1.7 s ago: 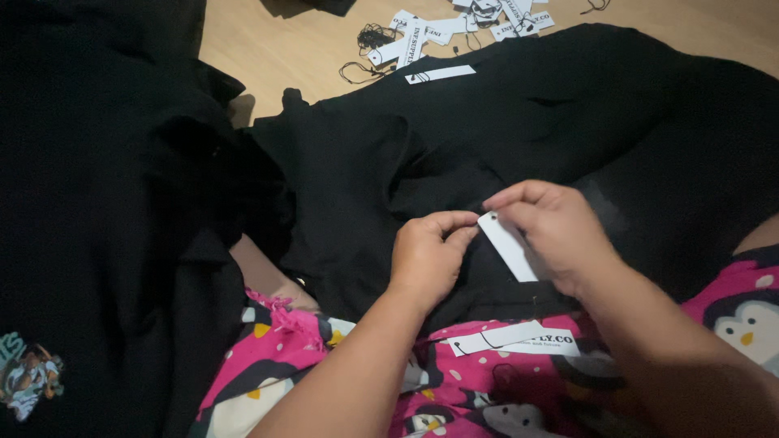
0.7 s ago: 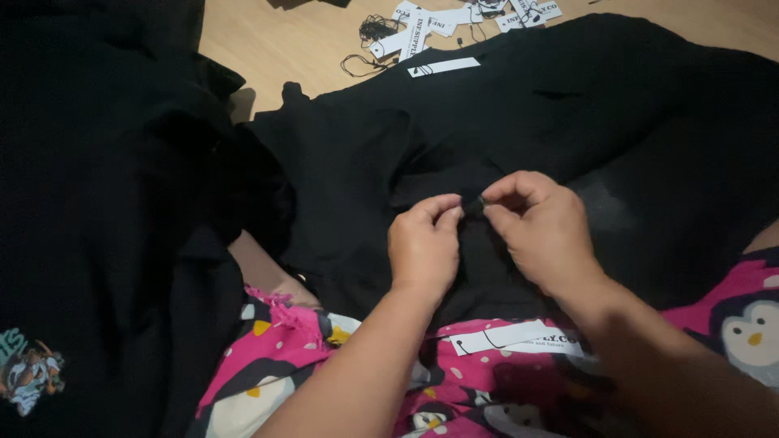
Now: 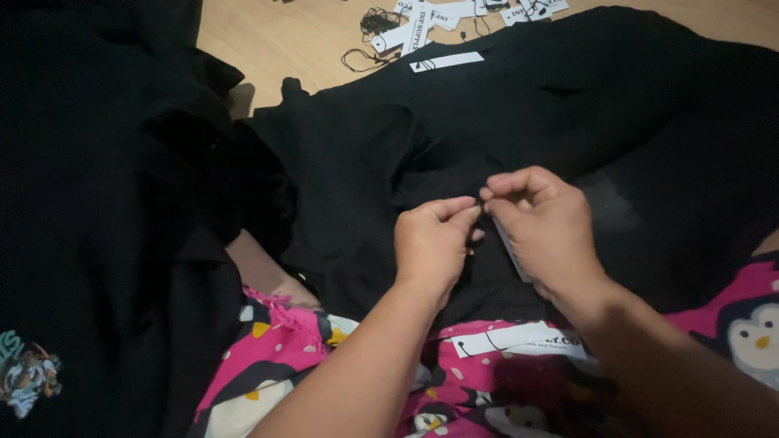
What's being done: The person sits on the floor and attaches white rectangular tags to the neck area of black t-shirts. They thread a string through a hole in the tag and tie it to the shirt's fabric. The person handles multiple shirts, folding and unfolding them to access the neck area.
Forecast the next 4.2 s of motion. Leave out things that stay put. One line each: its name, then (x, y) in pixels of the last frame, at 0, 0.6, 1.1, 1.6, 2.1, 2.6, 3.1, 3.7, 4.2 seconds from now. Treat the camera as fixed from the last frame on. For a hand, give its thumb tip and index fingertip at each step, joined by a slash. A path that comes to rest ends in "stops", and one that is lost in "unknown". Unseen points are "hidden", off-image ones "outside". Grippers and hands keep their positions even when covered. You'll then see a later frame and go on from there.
left hand: (477, 213)/(475, 202) (480, 205)/(475, 197) (480, 202)/(478, 192) (497, 212)/(501, 191) (486, 205)/(491, 197) (480, 200)/(485, 198) (474, 202)/(475, 197) (478, 199)/(476, 196) (480, 204)/(481, 204)
right hand: (490, 204)/(491, 185) (498, 207)/(487, 191) (511, 196)/(493, 187) (513, 188)/(495, 185) (494, 197)/(481, 195) (495, 202)/(487, 198) (491, 211)/(484, 210) (500, 198)/(482, 192) (497, 210)/(487, 204)

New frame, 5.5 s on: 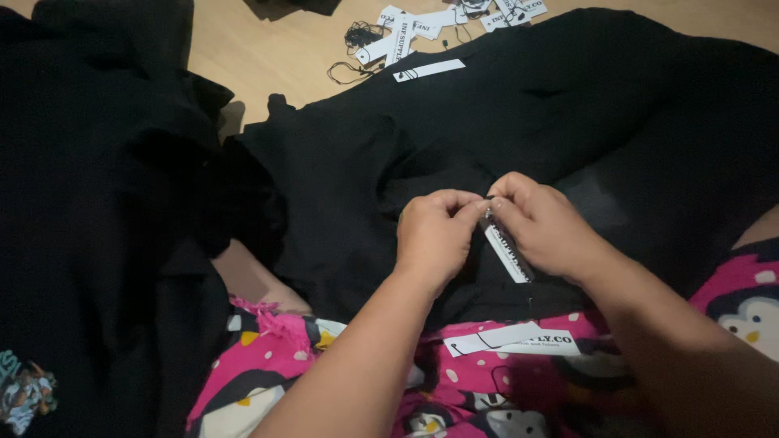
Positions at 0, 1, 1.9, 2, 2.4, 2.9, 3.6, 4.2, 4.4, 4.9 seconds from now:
white hang tag with black string: (504, 249) (480, 245) stops
left hand: (483, 205)/(483, 203) (455, 180)/(460, 190) (453, 192)/(455, 180) (462, 198)/(469, 197) (462, 191)/(470, 196) (462, 197)/(468, 193) (459, 183)/(465, 180) (467, 182)/(478, 181) stops
right hand: (496, 201)/(491, 208) (482, 194)/(472, 184) (483, 195)/(475, 192) (483, 197)/(472, 197) (482, 197)/(475, 195) (473, 206)/(474, 199) (481, 193)/(478, 182) (483, 182)/(480, 176) (481, 179)/(479, 177) (485, 188)/(474, 187)

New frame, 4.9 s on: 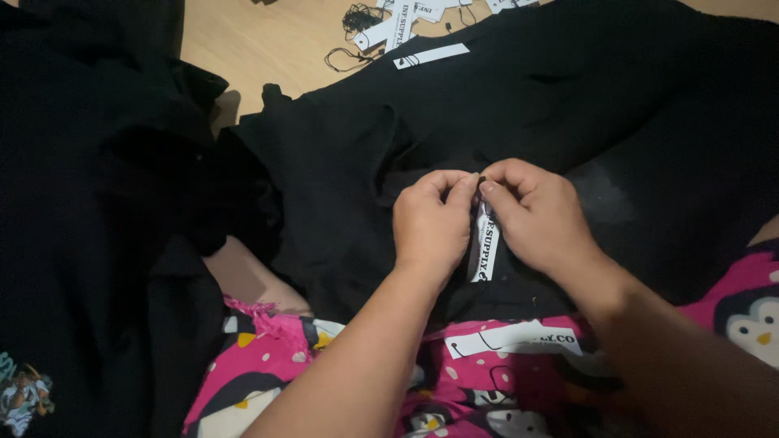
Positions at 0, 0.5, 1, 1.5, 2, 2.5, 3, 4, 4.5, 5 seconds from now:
left hand: (471, 176)/(475, 180) (485, 196)/(484, 194) (466, 180)/(478, 182) (469, 177)/(479, 182) (478, 171)/(481, 176) (469, 177)/(478, 183) (474, 179)/(479, 179) (487, 191)/(483, 193) (481, 191)/(483, 190) (468, 183)/(480, 190)
right hand: (488, 183)/(476, 182) (489, 196)/(479, 205) (475, 186)/(467, 185) (485, 176)/(474, 188) (490, 169)/(482, 179) (491, 170)/(483, 181) (491, 167)/(482, 181) (480, 183)/(479, 194) (488, 176)/(479, 189) (480, 182)/(471, 181)

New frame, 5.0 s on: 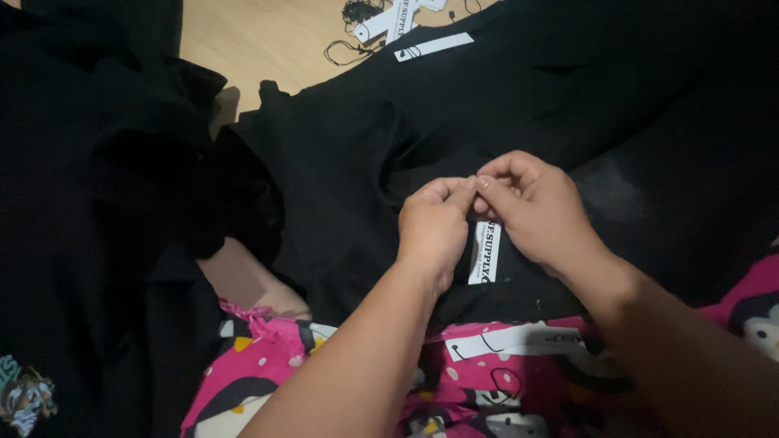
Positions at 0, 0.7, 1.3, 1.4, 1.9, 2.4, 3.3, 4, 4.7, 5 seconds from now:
left hand: (471, 181)/(484, 187) (464, 178)/(481, 191) (476, 181)/(485, 190) (474, 179)/(483, 187) (473, 183)/(482, 187) (464, 183)/(477, 186) (474, 186)/(483, 191) (469, 184)/(481, 194) (487, 194)/(490, 194) (481, 186)/(488, 191)

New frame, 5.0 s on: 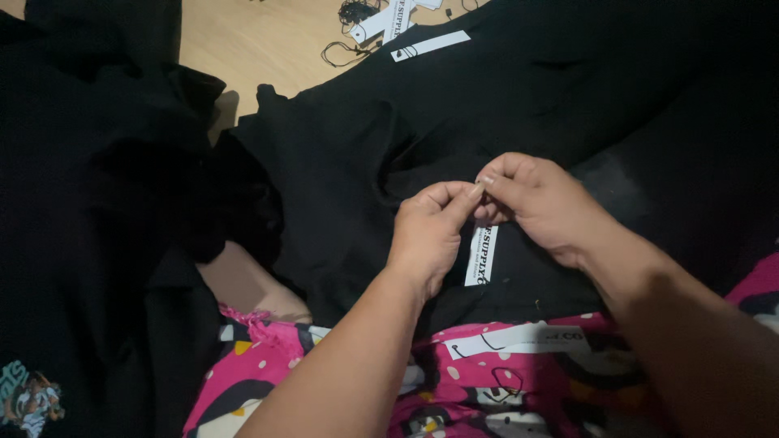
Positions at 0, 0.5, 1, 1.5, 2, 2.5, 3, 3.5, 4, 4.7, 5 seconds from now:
left hand: (480, 186)/(487, 190) (468, 183)/(481, 183) (485, 173)/(495, 176) (477, 169)/(488, 175) (471, 169)/(484, 173) (475, 175)/(485, 178) (476, 173)/(486, 176) (473, 168)/(483, 172) (476, 171)/(481, 176) (483, 176)/(484, 176) (494, 167)/(495, 168)
right hand: (482, 177)/(477, 187) (478, 182)/(479, 180) (502, 159)/(496, 154) (500, 161)/(491, 159) (494, 161)/(491, 162) (499, 163)/(491, 169) (501, 160)/(492, 167) (494, 158)/(490, 159) (493, 157)/(491, 163) (488, 174)/(485, 178) (492, 165)/(488, 166)

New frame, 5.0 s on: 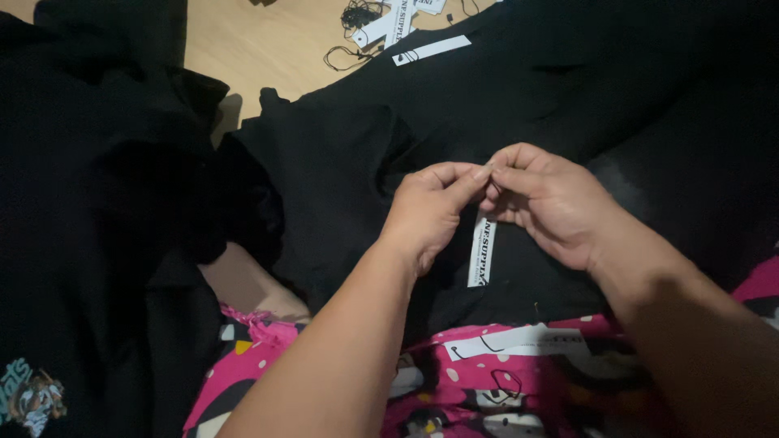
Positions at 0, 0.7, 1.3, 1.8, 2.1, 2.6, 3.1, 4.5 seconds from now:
white hang tag with black string: (482, 247) (488, 240) (483, 242) (477, 243) (475, 242) (459, 197) stops
left hand: (494, 170)/(495, 172) (491, 172)/(495, 171) (493, 173)/(496, 172) (484, 168)/(491, 171) (482, 183)/(477, 160) (427, 191)/(430, 182) (457, 186)/(453, 156) (469, 198)/(453, 213)
right hand: (492, 169)/(489, 169) (490, 171)/(489, 165) (488, 179)/(483, 171) (481, 179)/(471, 171) (510, 167)/(507, 141) (586, 120)/(632, 100) (512, 197)/(533, 132) (583, 204)/(573, 186)

